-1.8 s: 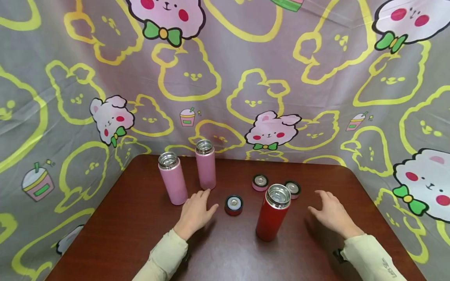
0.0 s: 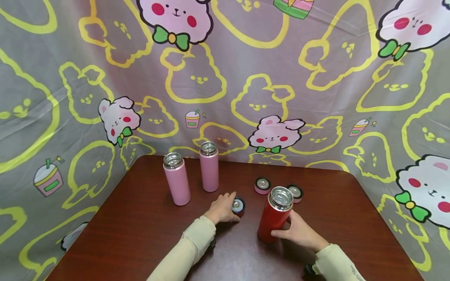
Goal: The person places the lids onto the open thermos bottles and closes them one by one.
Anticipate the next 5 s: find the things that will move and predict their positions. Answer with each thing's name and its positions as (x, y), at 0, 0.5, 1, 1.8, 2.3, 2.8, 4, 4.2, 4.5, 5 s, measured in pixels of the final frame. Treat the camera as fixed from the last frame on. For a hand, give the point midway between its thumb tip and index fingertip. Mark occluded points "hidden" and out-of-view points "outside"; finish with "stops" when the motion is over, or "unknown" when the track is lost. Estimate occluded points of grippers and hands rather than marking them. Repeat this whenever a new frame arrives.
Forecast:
red thermos lid: (238, 206) (238, 206) (237, 204) (233, 194) (233, 189) (233, 186) (238, 183) (239, 182) (243, 184) (246, 186)
left hand: (237, 206) (237, 208) (238, 207) (236, 195) (234, 190) (236, 186) (242, 183) (242, 183) (244, 183) (251, 184)

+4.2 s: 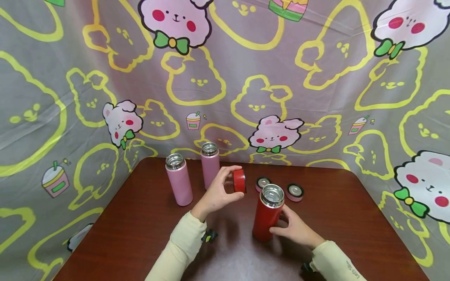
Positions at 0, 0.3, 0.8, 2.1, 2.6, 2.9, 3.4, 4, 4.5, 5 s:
red thermos lid: (239, 180) (243, 182) (246, 183) (267, 186) (271, 188) stops
left hand: (243, 181) (244, 181) (250, 182) (267, 185) (271, 187) (272, 188) (272, 190) (274, 191) (272, 189) (272, 187)

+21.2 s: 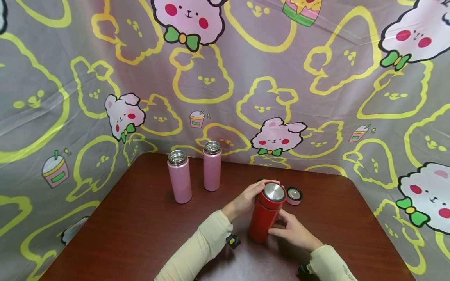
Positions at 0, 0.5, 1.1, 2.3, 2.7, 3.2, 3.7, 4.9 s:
left hand: (272, 185) (269, 192) (273, 195) (273, 194) (270, 192) stops

